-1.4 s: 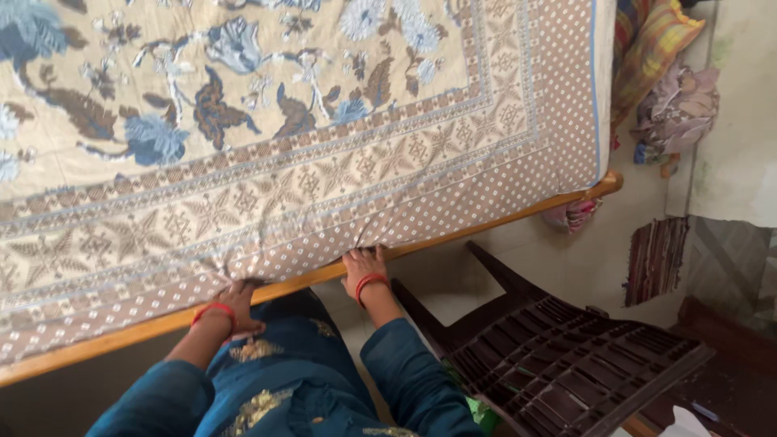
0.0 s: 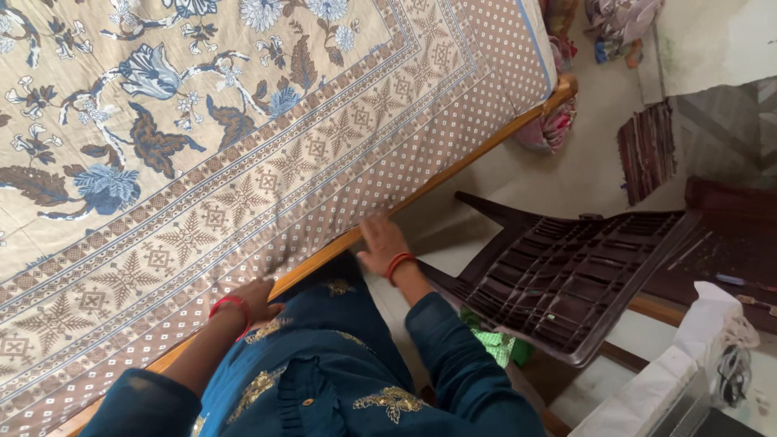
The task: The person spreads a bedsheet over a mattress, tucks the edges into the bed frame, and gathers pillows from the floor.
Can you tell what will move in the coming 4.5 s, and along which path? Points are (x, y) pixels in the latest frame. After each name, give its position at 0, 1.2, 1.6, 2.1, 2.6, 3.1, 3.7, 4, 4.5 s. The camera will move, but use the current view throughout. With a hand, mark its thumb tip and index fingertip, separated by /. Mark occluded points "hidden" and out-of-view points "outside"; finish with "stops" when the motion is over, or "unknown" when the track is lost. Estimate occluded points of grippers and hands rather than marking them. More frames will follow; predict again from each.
beige bedsheet with blue flowers and brown border: (225, 146) (299, 98) (281, 82) (214, 65) outside stops
left hand: (283, 307)/(271, 285) (367, 254)/(346, 237) (379, 241)/(357, 224) (367, 226)/(349, 217) (286, 267)/(264, 263) (203, 343)/(149, 343) (198, 400)/(139, 433) (198, 417)/outside outside
right hand: (360, 254)/(362, 219) (422, 211)/(411, 190) (427, 203)/(418, 174) (418, 192)/(420, 184) (354, 214)/(343, 196) (275, 259)/(253, 239) (297, 229)/(254, 208) (283, 246)/(240, 228) (211, 292)/(167, 271)

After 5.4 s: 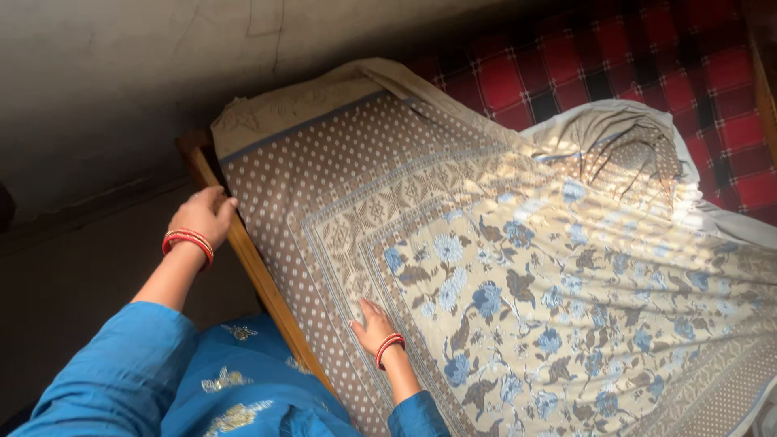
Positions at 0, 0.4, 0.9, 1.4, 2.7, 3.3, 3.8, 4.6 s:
beige bedsheet with blue flowers and brown border: (522, 267) (522, 267) (472, 231) (472, 230) (470, 333) stops
left hand: (233, 200)/(221, 189) (213, 127)/(212, 128) (198, 122)/(208, 129) (268, 148)/(242, 131) (326, 314)/(349, 278) (381, 427)/(418, 401) outside/(459, 436) outside
right hand: (353, 323)/(363, 298) (324, 277)/(335, 258) (292, 222)/(301, 205) (284, 235)/(290, 219) outside outside outside outside

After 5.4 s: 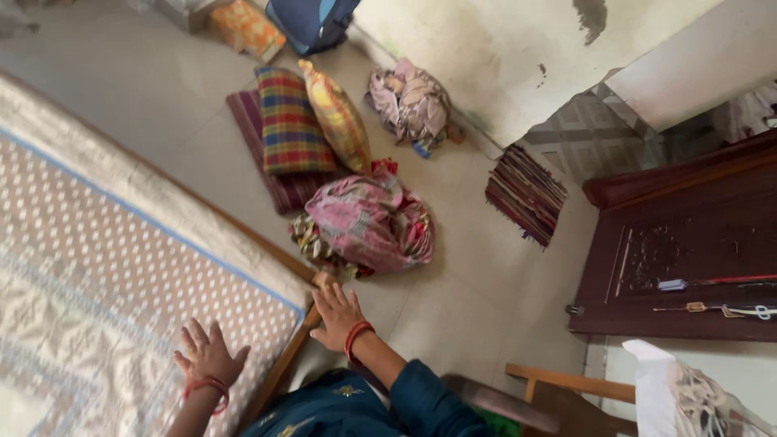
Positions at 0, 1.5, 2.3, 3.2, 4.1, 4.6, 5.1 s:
left hand: (248, 349)/(212, 321) (444, 53)/(438, 4) outside outside (328, 214)/(290, 238) (254, 211)/(206, 237) (90, 55)/(17, 65)
right hand: (313, 334)/(317, 290) (475, 106)/(485, 72) outside outside (334, 139)/(305, 122) (254, 117)/(211, 87) outside

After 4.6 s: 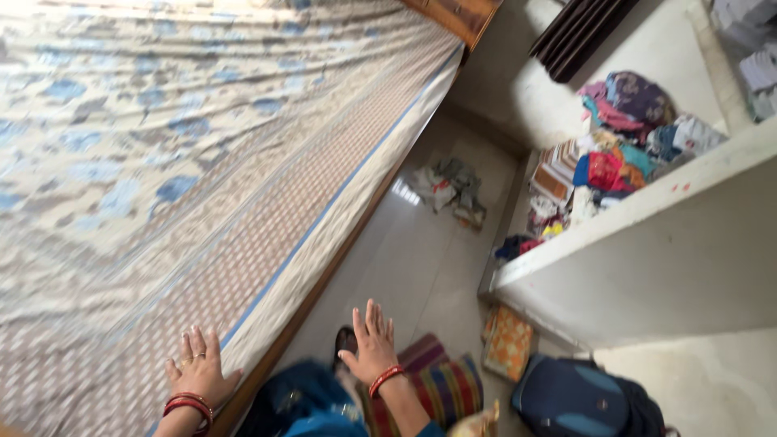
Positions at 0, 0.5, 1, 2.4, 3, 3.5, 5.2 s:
beige bedsheet with blue flowers and brown border: (164, 164) (164, 164) (164, 164) (164, 164) (164, 164) (164, 164) (202, 61)
left hand: (241, 373)/(210, 329) (366, 228)/(344, 197) (374, 176)/(352, 152) (408, 109)/(383, 103) (366, 135)/(337, 135) (319, 97)/(294, 100) (222, 44)/(182, 63)
right hand: (342, 354)/(359, 308) (429, 247)/(440, 213) (437, 173)/(442, 144) (436, 109)/(426, 88) (391, 94)/(378, 73) (340, 72)/(329, 53) (224, 3)/outside

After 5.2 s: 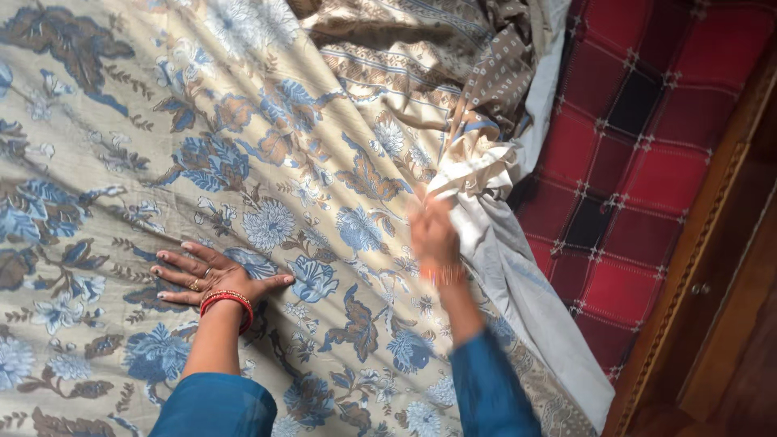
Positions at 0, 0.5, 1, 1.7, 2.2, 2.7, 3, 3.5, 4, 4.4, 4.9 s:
beige bedsheet with blue flowers and brown border: (267, 218) (318, 206) (306, 214) (297, 170) (333, 128) (344, 72) (344, 72) (344, 72) (344, 72) (335, 105) (442, 68)
left hand: (291, 275)/(179, 242) (289, 278)/(177, 246) (292, 278)/(182, 245) (322, 147)/(262, 93) (318, 145)/(255, 101) (316, 142)/(250, 104) (317, 87)/(249, 77) (384, 35)/(341, 4) stops
right hand: (411, 220)/(422, 202) (615, 87)/(623, 87) (408, 154)/(419, 154) (437, 126)/(443, 130) (489, 106)/(502, 83) (486, 104)/(502, 80) (486, 107)/(503, 82) (484, 109)/(501, 84) (517, 66)/(520, 58) (522, 95)/(527, 69) (616, 16)/outside

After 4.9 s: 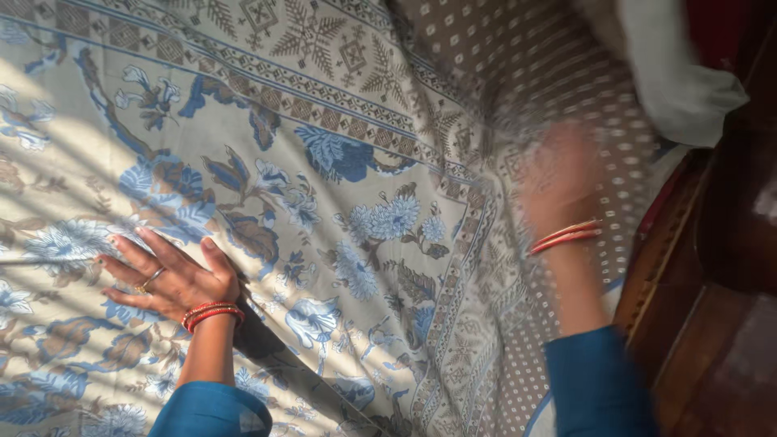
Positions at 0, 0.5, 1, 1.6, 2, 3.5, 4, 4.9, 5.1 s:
beige bedsheet with blue flowers and brown border: (316, 218) (319, 202) (313, 187) (323, 157) (335, 119) (450, 64) (433, 50) (467, 52) (467, 52)
left hand: (205, 239)/(140, 226) (219, 239)/(135, 231) (218, 270)/(114, 263) (205, 253)/(130, 243) (374, 62)/(315, 18) (410, 26)/outside (411, 29)/outside (413, 21)/outside (416, 19)/outside
right hand: (483, 194)/(500, 165) (496, 110)/(500, 109) (514, 96)/(516, 93) (502, 96)/(503, 89) (499, 92)/(501, 90) outside outside (540, 92)/(558, 60) (539, 92)/(556, 61)

